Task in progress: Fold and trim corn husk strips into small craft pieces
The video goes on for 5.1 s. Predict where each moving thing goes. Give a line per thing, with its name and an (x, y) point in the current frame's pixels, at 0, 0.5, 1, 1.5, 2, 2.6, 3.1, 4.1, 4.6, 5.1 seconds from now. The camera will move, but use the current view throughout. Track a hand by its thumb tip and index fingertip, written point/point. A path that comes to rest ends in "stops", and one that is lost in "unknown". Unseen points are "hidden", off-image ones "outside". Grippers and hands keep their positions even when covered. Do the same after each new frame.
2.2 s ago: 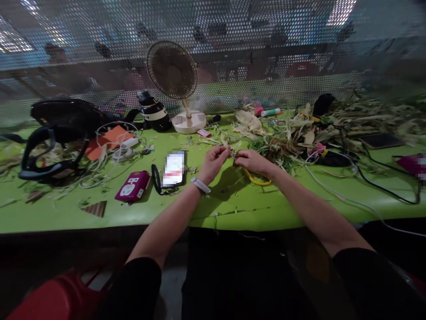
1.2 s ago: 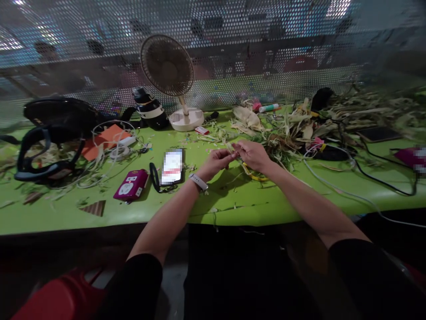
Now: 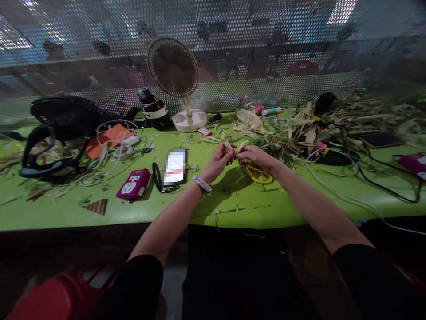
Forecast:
pale folded corn husk strip: (236, 149) (235, 150) (237, 156) (241, 166) (244, 168) (241, 161) (242, 166) (241, 160) (242, 159) (229, 145)
left hand: (238, 149)/(234, 149) (242, 155)/(235, 155) (244, 159)/(238, 162) (248, 172)/(240, 174) (245, 167)/(240, 169) (244, 160)/(239, 163) (246, 170)/(239, 172) (241, 157)/(241, 160) (243, 157)/(240, 159) (232, 147)/(229, 147)
right hand: (234, 155)/(238, 159) (236, 147)/(238, 154) (234, 148)/(242, 158) (230, 159)/(243, 163) (233, 151)/(243, 160) (235, 149)/(245, 157) (239, 155)/(249, 161) (236, 150)/(247, 156) (238, 144)/(248, 151) (226, 161)/(228, 163)

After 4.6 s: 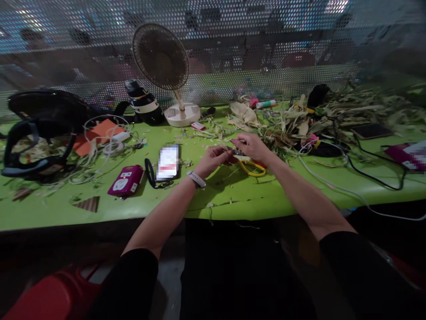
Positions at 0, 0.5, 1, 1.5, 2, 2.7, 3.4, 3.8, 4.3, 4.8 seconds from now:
pale folded corn husk strip: (235, 154) (222, 140) (222, 140) (224, 140) (225, 143) (227, 145) (230, 151) (230, 156) (229, 148) (229, 148)
left hand: (235, 151)/(234, 154) (225, 142)/(222, 142) (226, 142)/(223, 144) (228, 142)/(225, 144) (230, 146)/(226, 146) (232, 151)/(231, 149) (234, 152)/(230, 153) (233, 151)/(230, 149) (232, 148)/(229, 152) (229, 147)/(228, 150)
right hand: (230, 138)/(241, 146) (220, 156)/(222, 158) (218, 156)/(225, 161) (228, 143)/(233, 147) (228, 143)/(236, 150) (237, 144)/(241, 150) (230, 144)/(237, 152) (232, 139)/(239, 149) (229, 142)/(235, 154) (230, 142)/(236, 155)

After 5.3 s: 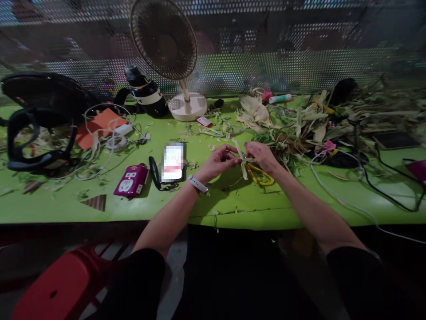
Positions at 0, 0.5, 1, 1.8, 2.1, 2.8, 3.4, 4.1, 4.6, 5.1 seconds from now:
pale folded corn husk strip: (242, 159) (239, 150) (237, 153) (239, 154) (239, 153) (239, 158) (241, 161) (240, 161) (240, 151) (237, 150)
left hand: (241, 162)/(237, 154) (239, 152)/(238, 152) (239, 151)/(237, 155) (244, 158)/(240, 159) (244, 164)/(241, 163) (243, 165)/(241, 166) (246, 164)/(246, 167) (245, 161)/(243, 163) (240, 153)/(240, 148) (239, 150)/(237, 150)
right hand: (242, 145)/(250, 157) (241, 145)/(247, 155) (242, 144)/(246, 156) (242, 146)/(247, 155) (238, 149)/(234, 151) (239, 150)/(236, 154) (241, 145)/(238, 152) (237, 145)/(252, 155) (246, 138)/(251, 156) (237, 150)/(243, 154)

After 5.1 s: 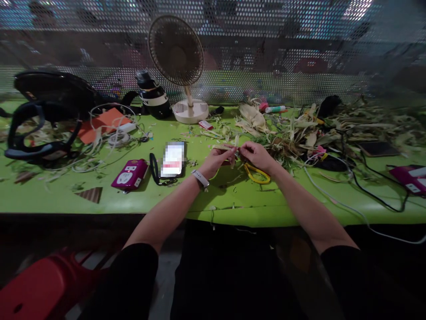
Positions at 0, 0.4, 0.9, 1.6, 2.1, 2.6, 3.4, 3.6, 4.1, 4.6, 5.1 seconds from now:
pale folded corn husk strip: (235, 149) (240, 149) (236, 158) (228, 143) (233, 147) (233, 148) (234, 148) (230, 146) (230, 149) (237, 150) (237, 151)
left hand: (237, 149)/(235, 151) (233, 147)/(236, 147) (237, 151)/(233, 149) (232, 145)/(228, 141) (234, 147)/(230, 146) (233, 147)/(232, 146) (233, 148)/(231, 147) (230, 146)/(227, 146) (234, 151)/(231, 152) (237, 153)/(237, 150) (238, 154)/(236, 151)
right hand: (236, 149)/(241, 154) (241, 142)/(245, 147) (241, 142)/(243, 141) (229, 156)/(230, 161) (235, 149)/(235, 151) (235, 149)/(237, 149) (237, 149)/(237, 145) (239, 153)/(232, 147) (235, 155)/(231, 155) (237, 149)/(234, 149) (238, 146)/(237, 148)

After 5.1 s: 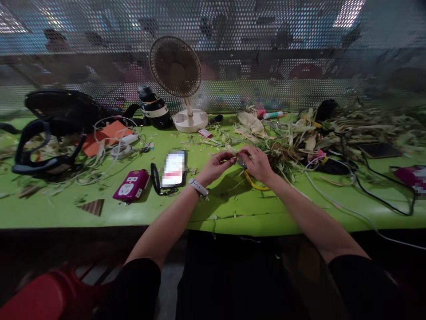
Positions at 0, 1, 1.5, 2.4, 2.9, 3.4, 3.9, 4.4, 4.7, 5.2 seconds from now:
pale folded corn husk strip: (237, 158) (229, 153) (231, 151) (236, 152) (235, 152) (228, 151) (231, 158) (233, 158) (234, 156) (235, 155)
left hand: (239, 161)/(236, 158) (230, 150)/(225, 150) (232, 152)/(227, 151) (236, 157)/(234, 155) (237, 158)/(233, 154) (231, 152)/(225, 151) (236, 160)/(230, 159) stops
right hand: (238, 153)/(237, 155) (231, 162)/(232, 157) (235, 158)/(231, 156) (236, 154)/(239, 156) (236, 153)/(238, 155) (233, 160)/(237, 152) (237, 160)/(233, 160) (234, 159)/(232, 160) (235, 156)/(234, 158) (235, 153)/(239, 155)

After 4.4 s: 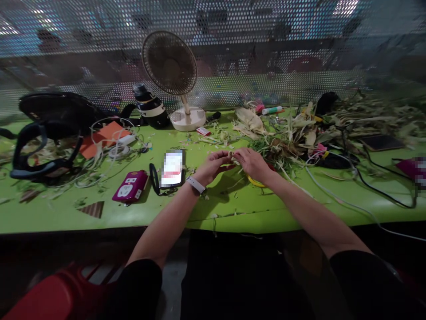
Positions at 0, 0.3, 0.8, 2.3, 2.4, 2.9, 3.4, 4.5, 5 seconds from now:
left hand: (235, 158)/(230, 157) (236, 154)/(232, 156) (236, 156)/(231, 157) (237, 158)/(232, 149) (237, 158)/(231, 150) (234, 161)/(231, 156) (241, 166)/(237, 157) (240, 161)/(234, 154) (233, 151)/(233, 155)
right hand: (233, 157)/(231, 158) (233, 153)/(233, 156) (234, 150)/(238, 152) (236, 155)/(237, 152) (236, 155)/(238, 153) (239, 157)/(239, 152) (241, 159)/(238, 154) (234, 154)/(243, 157) (235, 153)/(241, 157)

